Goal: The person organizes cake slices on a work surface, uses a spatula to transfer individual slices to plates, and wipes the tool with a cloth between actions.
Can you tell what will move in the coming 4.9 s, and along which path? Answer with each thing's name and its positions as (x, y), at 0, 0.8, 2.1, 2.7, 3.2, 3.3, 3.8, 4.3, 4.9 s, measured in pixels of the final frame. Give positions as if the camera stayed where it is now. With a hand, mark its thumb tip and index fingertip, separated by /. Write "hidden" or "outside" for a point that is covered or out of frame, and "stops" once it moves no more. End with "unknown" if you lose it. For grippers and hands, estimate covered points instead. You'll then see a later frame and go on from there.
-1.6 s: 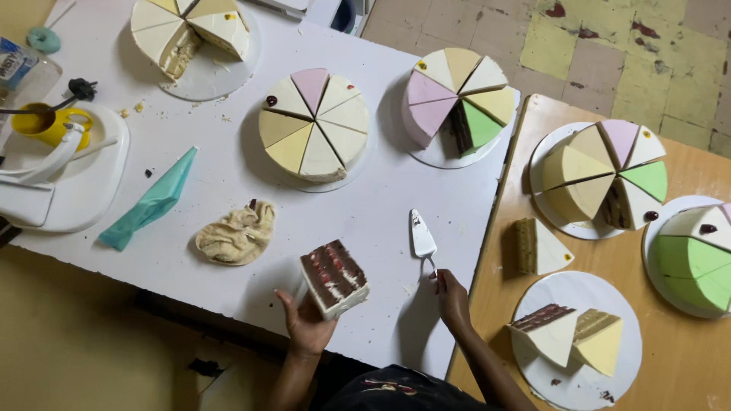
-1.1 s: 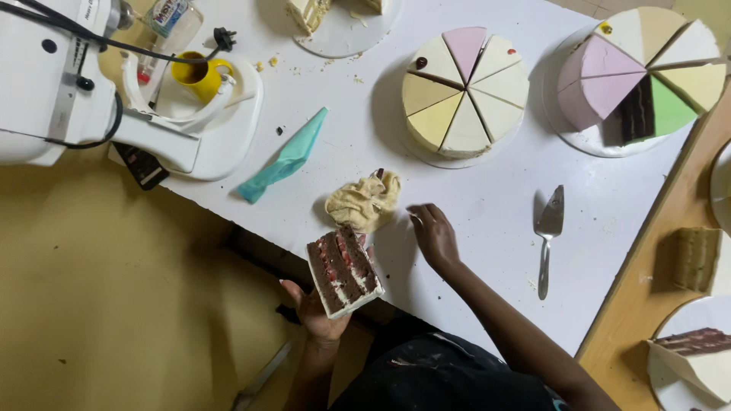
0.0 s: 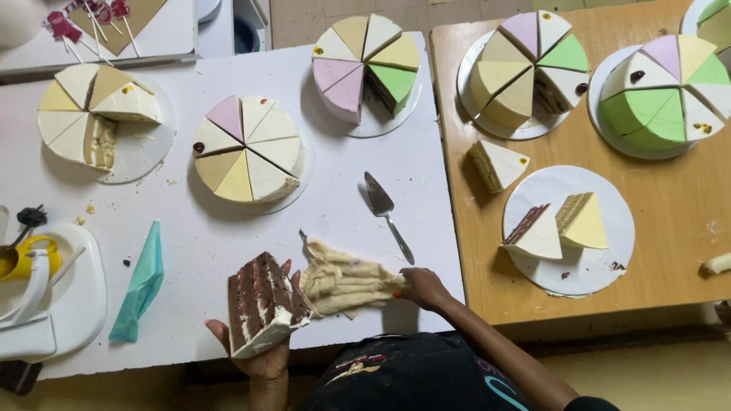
chocolate cake slice with white frosting: (265, 305) (319, 288) hidden (354, 284) (317, 310) (307, 320) outside outside (236, 296)
beige cloth: (346, 282) (499, 286) (535, 150) (555, 158) (585, 160) stops
teal piping bag: (140, 285) (140, 285) (140, 285) (140, 285) (140, 285) (140, 285) (140, 285) (164, 276) (448, 178)
left hand: (206, 322)/(253, 265) (271, 308)/(305, 241) unknown
right hand: (387, 297)/(398, 287) (535, 219)/(501, 209) (541, 126)/(529, 126) (568, 143)/(570, 140) (485, 184)/(476, 176) (403, 239)/(398, 232) (213, 308)/(193, 304) (150, 293)/(150, 293) (472, 149)/(458, 172)

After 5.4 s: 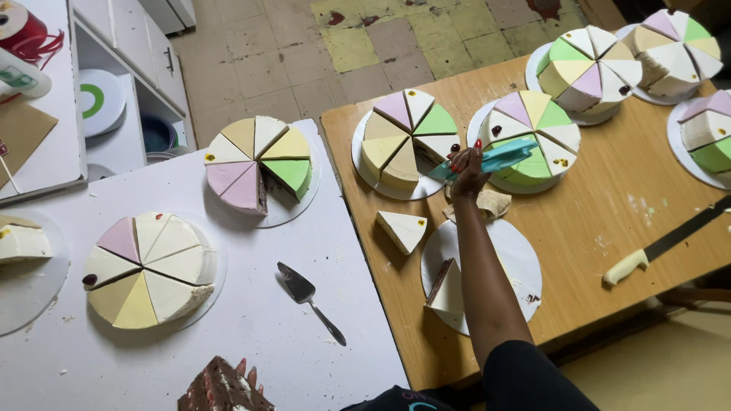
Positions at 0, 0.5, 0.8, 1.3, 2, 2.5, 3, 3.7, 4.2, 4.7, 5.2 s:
chocolate cake slice with white frosting: outside (229, 400) outside outside outside (389, 295) (398, 283) (239, 387) (277, 354) (444, 218) (460, 190)
metal cake server: (308, 299) (308, 299) (308, 299) (308, 299) (308, 299) (308, 299) (308, 299) (313, 309) (356, 293) (493, 246) (481, 222)
beige cloth: (490, 204) (490, 204) (490, 204) (490, 204) (490, 204) (475, 206) (529, 233) (555, 249) stops
teal piping bag: (484, 161) (473, 152) (460, 170) (181, 394) (158, 409) stops
right hand: (478, 144)/(463, 167) (461, 137)/(452, 157) (422, 159)/(420, 187) outside/(186, 408) (335, 317)/(335, 310) (477, 205)/(479, 192) (540, 237)/(539, 229) (335, 327)/(331, 325) (389, 313)/(374, 302) (517, 288)/(497, 255) (499, 249)/(488, 233)

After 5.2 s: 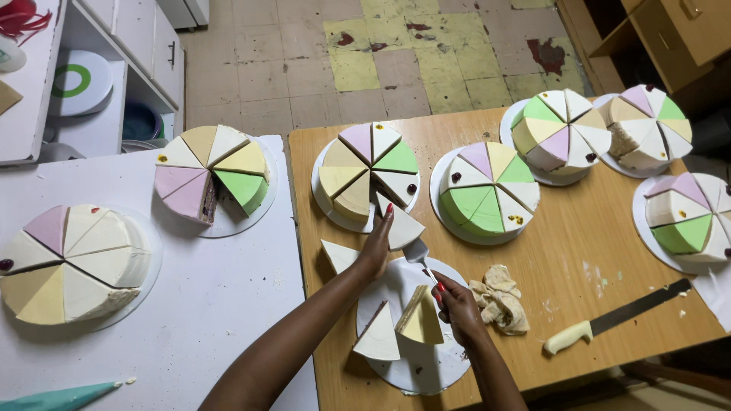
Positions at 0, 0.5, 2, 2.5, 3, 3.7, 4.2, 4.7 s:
chocolate cake slice with white frosting: (399, 225) (394, 210) (378, 197) (384, 199) stops
metal cake server: (421, 259) (408, 249) (399, 229) (400, 229) (424, 245) (487, 279) (292, 329) outside
beige cloth: (500, 300) (500, 300) (500, 300) (500, 300) (500, 300) (500, 300) (500, 298) (401, 343)
left hand: (389, 212)/(383, 212) (388, 199)/(373, 196) (384, 234)/(383, 228) (381, 231)/(383, 231) (383, 231)/(384, 230) (458, 311)/(454, 272) (321, 380)/(364, 353) outside/(229, 374)
right hand: (437, 290)/(431, 272) (421, 276)/(418, 260) (413, 243)/(407, 233) (414, 243)/(408, 233) (451, 265)/(444, 255) (496, 320)/(491, 306) (506, 295)/(512, 285) unknown

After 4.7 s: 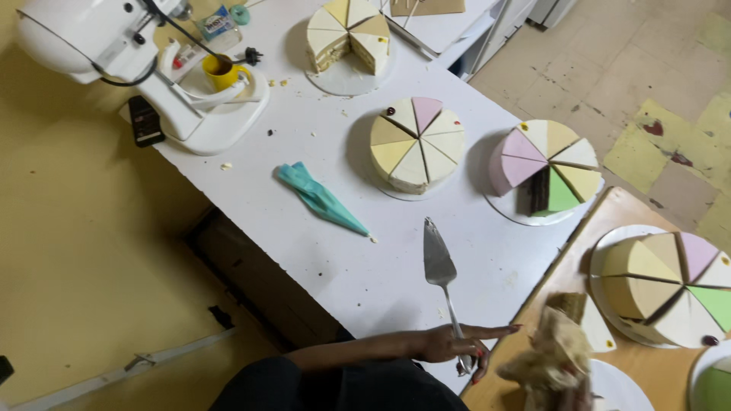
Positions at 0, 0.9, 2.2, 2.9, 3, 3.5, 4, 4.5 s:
metal cake server: (443, 282) (416, 260) (326, 224) (293, 156) (291, 155) (294, 162) (282, 170) (249, 188)
beige cloth: outside (372, 303) (484, 292) (476, 243) (475, 242) (476, 239) (454, 283) (439, 273)
left hand: (485, 349)/(516, 328) (407, 332)/(406, 344) (359, 290)/(373, 304) (317, 222)/(325, 235) (317, 218)/(325, 232) (319, 228)/(327, 242) (316, 235)/(327, 249) (290, 248)/(303, 260)

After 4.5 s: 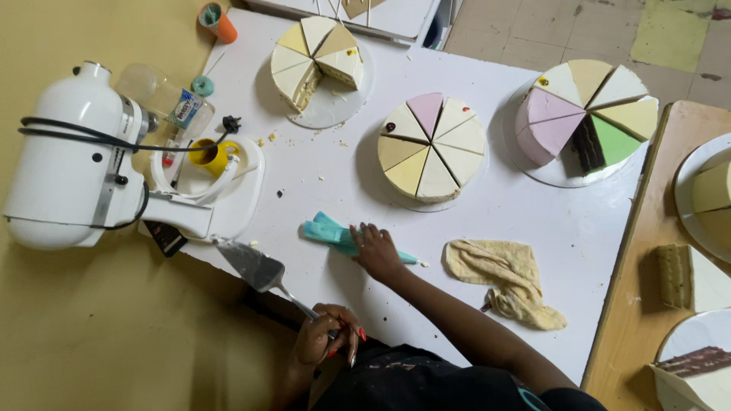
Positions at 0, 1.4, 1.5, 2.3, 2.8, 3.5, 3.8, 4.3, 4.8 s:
metal cake server: (278, 284) (282, 253) (281, 253) (300, 231) (273, 261) (273, 288) (356, 261) (519, 279) (592, 322)
teal piping bag: (354, 240) (637, 169) (629, 156) (670, 170) (390, 239) (339, 240) stops
left hand: (342, 327)/(360, 334) (342, 300)/(355, 310) (340, 298)/(354, 308) (357, 274)/(371, 285) (338, 301)/(355, 308) (343, 320)/(357, 332) (404, 311)/(420, 322) (528, 354)/(508, 354) (509, 320)/(521, 316)
right hand: (354, 257)/(352, 228) (643, 150)/(615, 170) (628, 138)/(605, 158) (664, 160)/(625, 181) (364, 258)/(373, 276) (469, 266)/(471, 250) (514, 310)/(522, 288) (513, 305)/(503, 308) (595, 352)/(578, 358)

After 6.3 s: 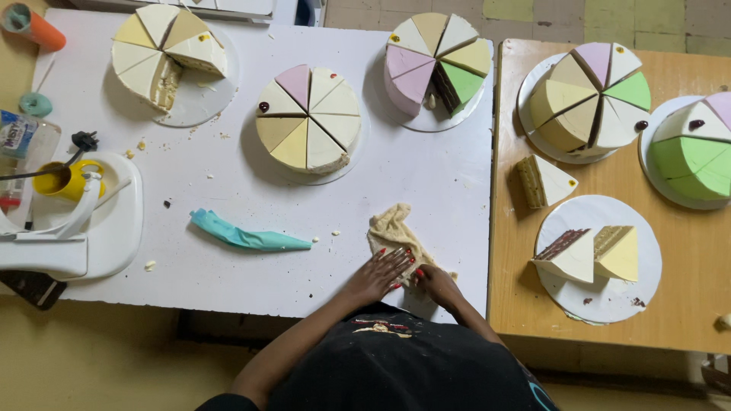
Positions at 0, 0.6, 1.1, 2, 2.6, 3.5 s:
metal cake server: hidden (466, 271) (406, 234) (404, 234) (407, 229) (376, 155)
beige cloth: (399, 240) (398, 249) (386, 247) (383, 244) (387, 243) (396, 250)
left hand: (401, 285)/(411, 263) (384, 266)/(396, 246) (382, 271)/(392, 251) stops
right hand: (417, 273)/(416, 281) (482, 282)/(480, 297) (418, 254)/(413, 266) (417, 251)/(413, 264) (421, 247)/(412, 254) (397, 159)/(382, 167)

